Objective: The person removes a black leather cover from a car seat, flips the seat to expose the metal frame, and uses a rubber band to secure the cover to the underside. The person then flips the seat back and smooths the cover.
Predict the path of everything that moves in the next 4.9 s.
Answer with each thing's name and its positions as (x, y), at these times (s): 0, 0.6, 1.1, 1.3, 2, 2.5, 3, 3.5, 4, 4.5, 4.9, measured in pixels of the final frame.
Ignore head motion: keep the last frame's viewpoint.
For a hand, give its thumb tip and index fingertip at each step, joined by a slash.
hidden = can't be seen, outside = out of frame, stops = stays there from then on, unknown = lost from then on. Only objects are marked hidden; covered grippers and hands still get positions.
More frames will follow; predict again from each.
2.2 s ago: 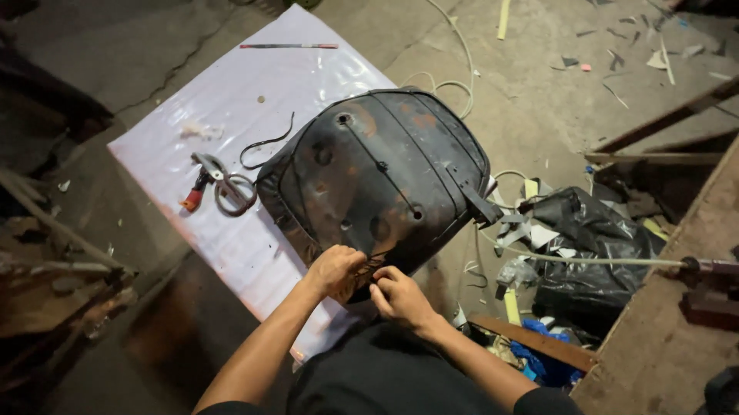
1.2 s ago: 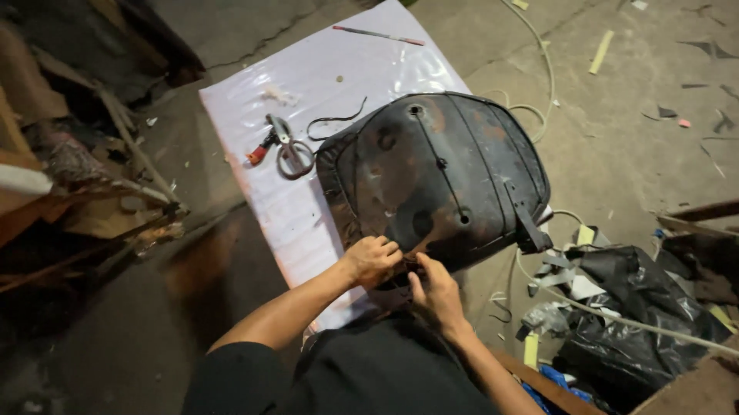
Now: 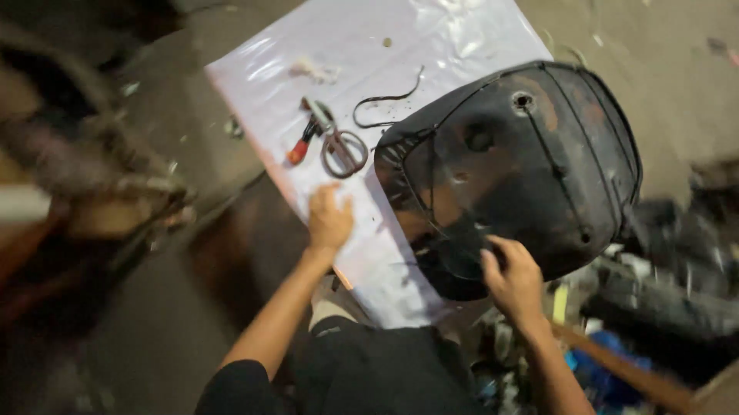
large brown-handled scissors: (336, 142) (336, 142) (333, 143) (336, 171) (445, 249) (461, 256) (343, 136) (394, 116) (408, 120) (356, 66) (349, 69)
long black rubber band: (445, 234) (422, 204) (442, 240) (443, 234) (463, 262) (448, 245) (434, 202) (428, 187) (431, 196) hidden hidden
short black rubber strip offcut: hidden hidden hidden hidden hidden hidden hidden (431, 90) (440, 97) (390, 16) (396, 17)
left hand: (353, 204)/(340, 188) (320, 147)/(311, 128) (345, 161)/(336, 152) (337, 187)/(329, 180) (425, 250)/(438, 241) (450, 253)/(456, 249) (329, 151)/(330, 130) (375, 114)/(388, 99) (395, 115)/(398, 105) (368, 81)/(362, 70) (438, 89)/(432, 93)
right hand: (484, 256)/(485, 241) (423, 215)/(434, 219) (473, 284)/(479, 293) (478, 274)/(479, 283) (490, 301)/(483, 301) (476, 304)/(471, 304) (420, 144)/(433, 120) (434, 124)/(430, 129) (418, 125)/(440, 125) (595, 296)/(574, 288) (608, 263)/(602, 241)

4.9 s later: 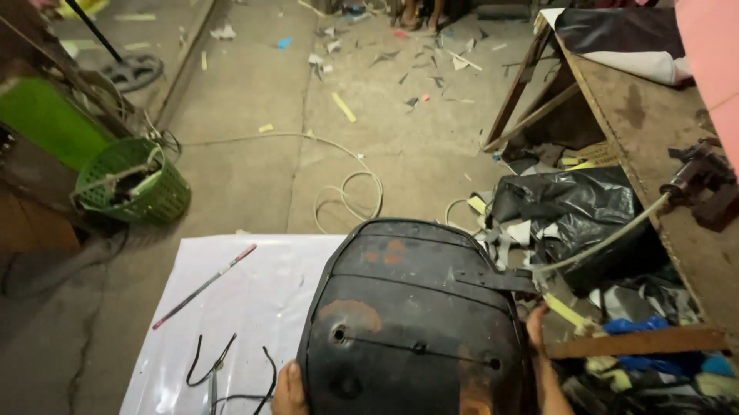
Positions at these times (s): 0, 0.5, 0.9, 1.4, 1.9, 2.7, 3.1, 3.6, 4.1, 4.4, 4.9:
black leather car seat: (418, 334) (466, 367) outside (189, 354) (122, 385) (179, 363) (366, 381) outside outside outside outside
left hand: (293, 366)/(295, 361) outside/(302, 393) outside/(254, 376) (292, 412)/(264, 379) outside outside outside outside outside outside outside
right hand: (540, 297)/(516, 285) (654, 354)/(642, 337) outside/(358, 352) outside outside (267, 295)/(279, 301) (481, 325)/(484, 349) outside outside outside outside

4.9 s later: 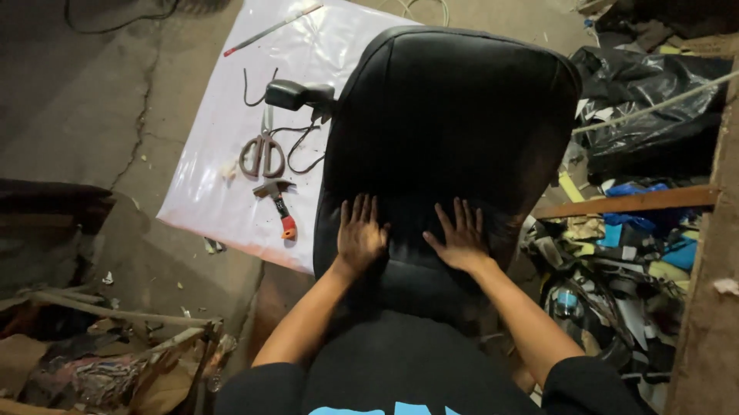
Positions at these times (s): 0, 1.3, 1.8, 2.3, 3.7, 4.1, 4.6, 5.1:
black leather car seat: (439, 167) (435, 175) (432, 168) (429, 174) (428, 176) (441, 167) (443, 156) (482, 122)
left hand: (391, 228)/(375, 200) (340, 210)/(317, 192) (355, 204)/(345, 188) (470, 245)/(466, 220) (336, 290)/(356, 309) (341, 290)/(339, 303) (375, 247)/(332, 253) (435, 211)/(396, 203)
right hand: (423, 236)/(436, 205) (356, 245)/(358, 203) (421, 250)/(445, 231) (469, 247)/(523, 247) (597, 58)/(620, 26) (553, 19)/(574, 47) (581, 71)/(582, 84) (519, 250)/(486, 211)

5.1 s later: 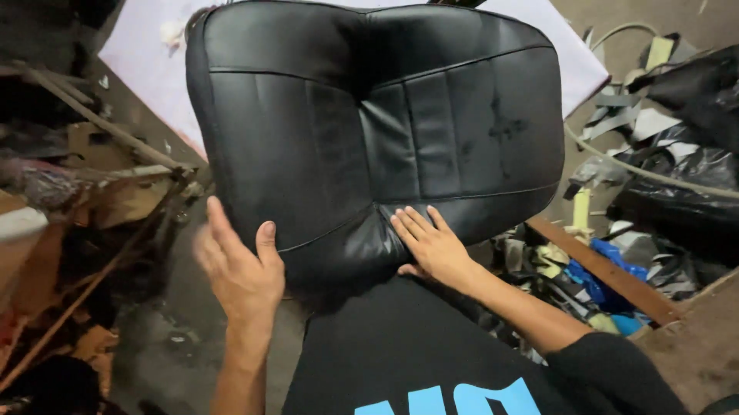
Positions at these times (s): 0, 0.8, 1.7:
left hand: (266, 223)/(217, 197) (349, 283)/(360, 219) (290, 279)/(288, 234)
right hand: (401, 275)/(392, 222) (374, 243)/(360, 214) (382, 252)/(369, 217)

